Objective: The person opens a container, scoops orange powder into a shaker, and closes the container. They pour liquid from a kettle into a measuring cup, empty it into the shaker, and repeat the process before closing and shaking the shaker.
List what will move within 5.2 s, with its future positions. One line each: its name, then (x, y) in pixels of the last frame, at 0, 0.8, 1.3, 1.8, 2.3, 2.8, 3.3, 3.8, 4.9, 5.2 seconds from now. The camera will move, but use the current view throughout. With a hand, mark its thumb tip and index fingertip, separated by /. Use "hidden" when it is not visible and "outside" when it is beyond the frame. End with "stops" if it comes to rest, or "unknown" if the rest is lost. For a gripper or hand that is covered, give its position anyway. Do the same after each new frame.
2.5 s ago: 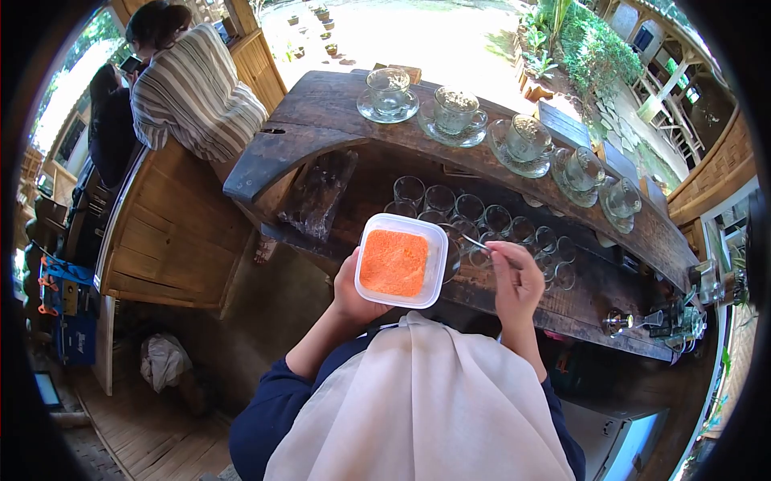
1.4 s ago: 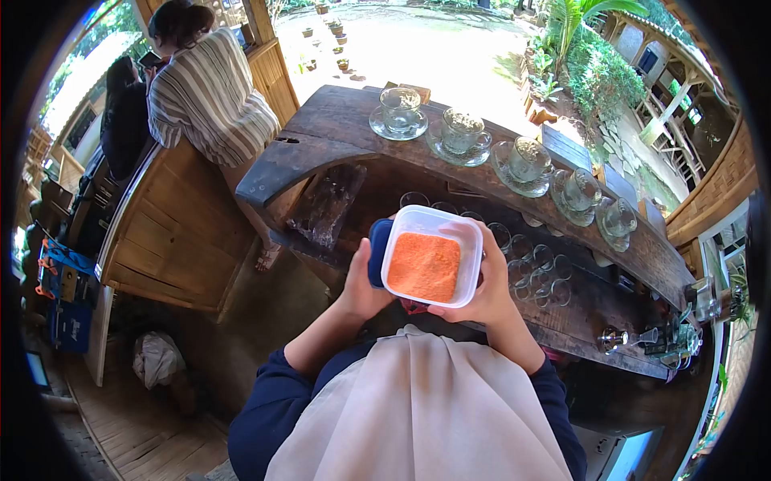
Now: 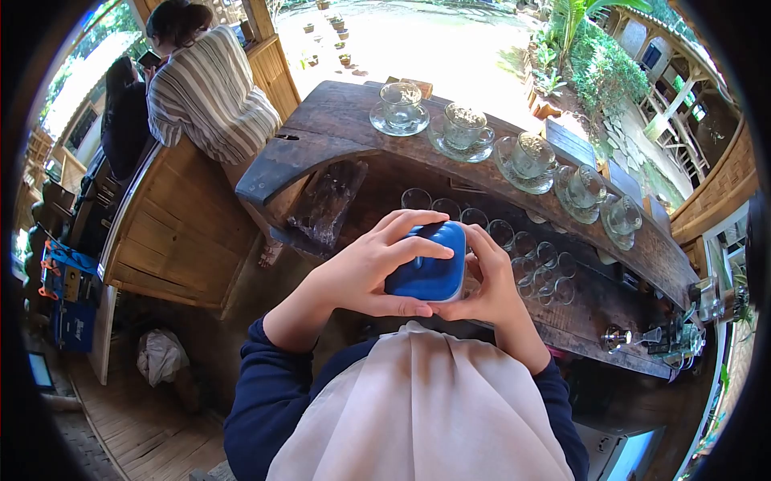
clear plastic container of orange powder: (431, 272) (397, 253) (358, 232) (357, 230) (286, 163) (281, 148) stops
blue container lid: (425, 261) (390, 231) (347, 214) (349, 215) (271, 146) (269, 131) stops
metal spoon: hidden hidden hidden hidden (350, 156) (332, 158) (326, 160) (339, 229) (364, 232) (359, 227)
left hand: (425, 319)/(451, 253) (393, 284)/(366, 216) (370, 248)/(330, 215) (370, 241)/(334, 217) (299, 169)/(248, 149) (292, 154)/(253, 132) (297, 156)/(258, 133) (292, 178)/(243, 167) (358, 251)/(361, 243) (355, 252)/(354, 242)
right hand: (430, 305)/(447, 228) (413, 277)/(428, 201) (414, 181)/(398, 180) (355, 179)/(345, 180) (361, 110)/(353, 121) (346, 124)/(344, 141) (337, 136)/(339, 150) (335, 183)/(340, 179) (381, 213)/(379, 214) (374, 209)/(369, 209)

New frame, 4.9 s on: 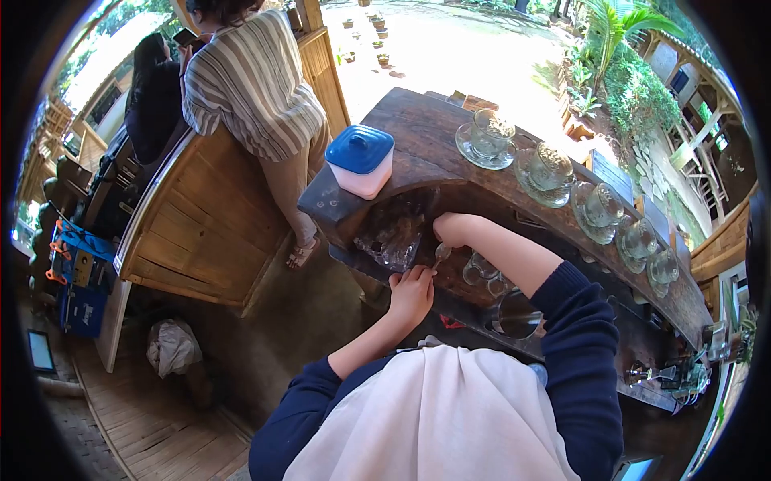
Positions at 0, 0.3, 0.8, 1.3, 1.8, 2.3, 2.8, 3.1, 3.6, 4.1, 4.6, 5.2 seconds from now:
metal spoon: (437, 262) (433, 258) (404, 228) (397, 225) (401, 215) (401, 215) (401, 215) (401, 215) hidden hidden hidden hidden
steel shaker cup: (517, 314) (517, 314) (517, 314) (517, 314) (517, 314) (517, 314) (519, 330) (548, 355) (601, 382) (608, 380) (610, 378) (629, 379)
left hand: (429, 282)/(433, 275) (428, 284)/(429, 274) (395, 253)/(394, 244) (392, 238)/(391, 231) (403, 244)/(400, 227) (490, 339)/(503, 293) (497, 343)/(502, 301) (525, 361)/(536, 325) (571, 392)/(590, 359) (578, 390)/(601, 360) (583, 389)/(605, 359) (603, 393)/(621, 362)
right hand: (451, 242)/(448, 242) (447, 239)/(441, 237) (424, 207)/(414, 208) (418, 211)/(405, 198) (435, 226)/(427, 208) (508, 338)/(523, 282) (518, 355)/(531, 316) (547, 382)/(564, 347) (587, 400)/(635, 372) (595, 393)/(630, 369) (597, 388)/(629, 370) (621, 395)/(647, 370)

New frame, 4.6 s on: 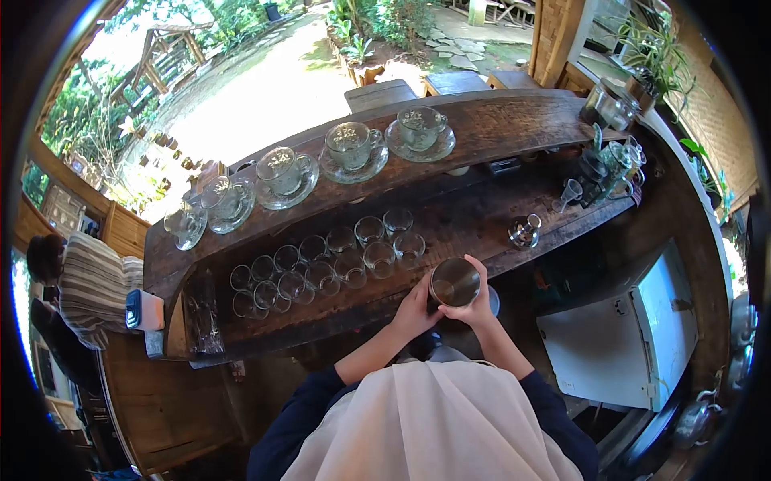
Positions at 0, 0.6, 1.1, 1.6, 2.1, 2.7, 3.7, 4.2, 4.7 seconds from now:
steel shaker cup: (454, 283) (495, 257) (504, 247) (504, 243) (504, 240) (505, 239) (540, 210) stops
left hand: (446, 311)/(435, 269) (485, 290)/(470, 249) (496, 277)/(483, 240) (495, 273)/(481, 237) (496, 271)/(480, 237) (512, 265)/(494, 239) (539, 239)/(522, 211) (546, 253)/(520, 219) (564, 262)/(547, 257)
right hand: (438, 309)/(468, 257) (489, 286)/(504, 233) (499, 275)/(501, 232) (493, 271)/(494, 242) (495, 270)/(495, 241) (507, 270)/(501, 229) (546, 243)/(546, 211) (579, 204)/(589, 180) (567, 199)/(573, 184)

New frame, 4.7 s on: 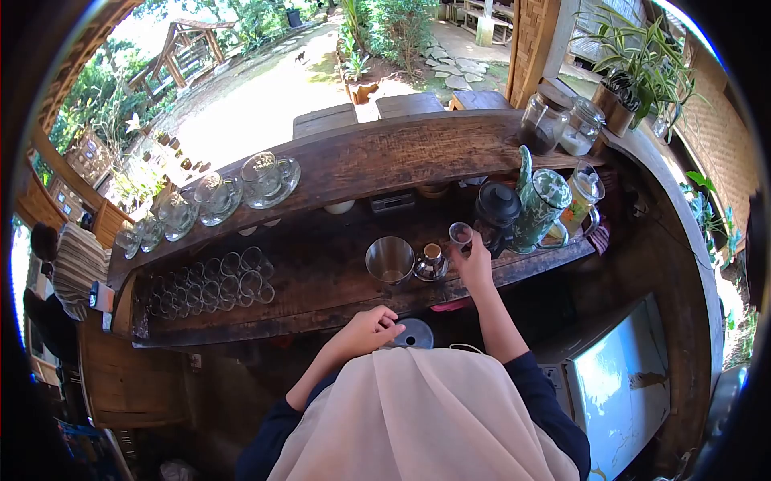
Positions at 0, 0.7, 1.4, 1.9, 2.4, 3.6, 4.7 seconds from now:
clear measuring jigger: (459, 238) (479, 281) (464, 301) (454, 305) (462, 313) (448, 311) (461, 296)
green and white enamel kettle: (541, 206) (541, 206) (541, 206) (541, 206) (540, 207) (543, 214) (550, 275)
left hand: (403, 329)/(393, 318) (456, 315)/(453, 299) (463, 319)/(470, 307) (457, 322)/(460, 306) (460, 328)/(467, 308) (445, 332)/(450, 314) (465, 316)/(467, 301)
right hand: (452, 248)/(466, 229) (472, 291)/(486, 270) (508, 288)/(523, 256) (547, 223)/(552, 223) (565, 214)/(557, 204) (572, 220)/(571, 216) (600, 277)/(589, 268)

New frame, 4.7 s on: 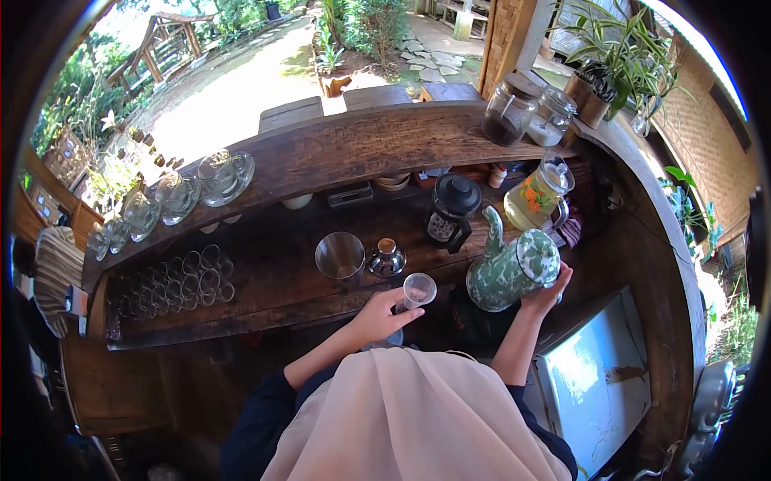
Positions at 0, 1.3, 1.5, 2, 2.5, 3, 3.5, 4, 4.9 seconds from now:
clear measuring jigger: (416, 292) (410, 289) (408, 290) (407, 294) (405, 295) (407, 295) (410, 294) (422, 288) (451, 275)
green and white enamel kettle: (514, 269) (497, 289) (494, 288) (494, 289) (495, 290) (496, 289) (503, 285) (509, 280) (525, 239)
left hand: (420, 313)/(422, 298) (411, 306)/(416, 290) (408, 306)/(412, 289) (410, 310)/(414, 293) (411, 311)/(414, 293) (411, 311)/(415, 294) (416, 309)/(420, 293) (423, 302)/(432, 285) (457, 288)/(457, 273)
right hand: (569, 271)/(558, 262) (549, 269)/(545, 249) (547, 266)/(543, 246) unknown

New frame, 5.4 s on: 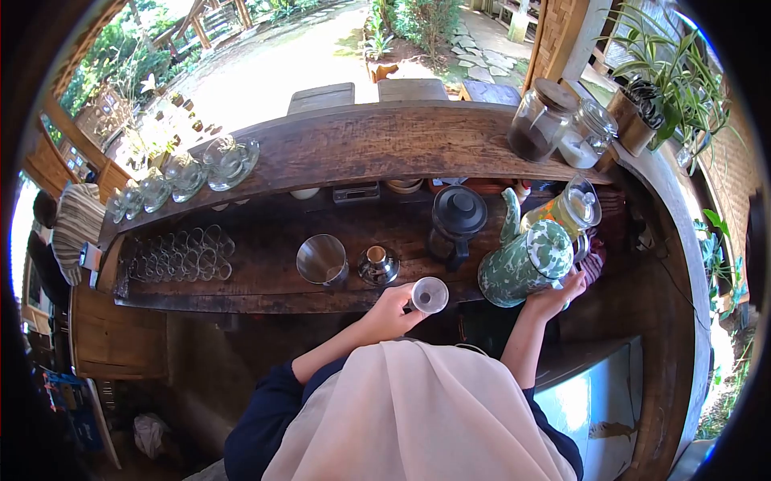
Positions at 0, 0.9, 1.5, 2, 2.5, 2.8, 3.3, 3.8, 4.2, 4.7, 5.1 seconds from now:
clear measuring jigger: (426, 296) (417, 311) (419, 314) (395, 314) (377, 309) (369, 304) (361, 298) (360, 279) (346, 252) (349, 230) (328, 213)
green and white enamel kettle: (526, 262) (517, 243) stops
left hand: (433, 314)/(436, 295) (422, 330)/(427, 314) (421, 334)/(427, 320) (394, 331)/(403, 319) (372, 329)/(384, 309) (365, 327)/(375, 307) (356, 324)/(365, 299) (324, 316)/(333, 302) (305, 295)/(309, 300) (302, 295)/(306, 302) (302, 299)/(305, 305)
right hand: (583, 275)/(573, 271) (565, 258)/(551, 255) (480, 309)/(484, 290) (390, 342)/(405, 298) (365, 329)/(372, 298) (359, 323)/(364, 298) (351, 318)/(357, 291) (351, 297)/(360, 269) (355, 267)/(346, 232) (359, 239)/(337, 219) (340, 230)/(305, 219)

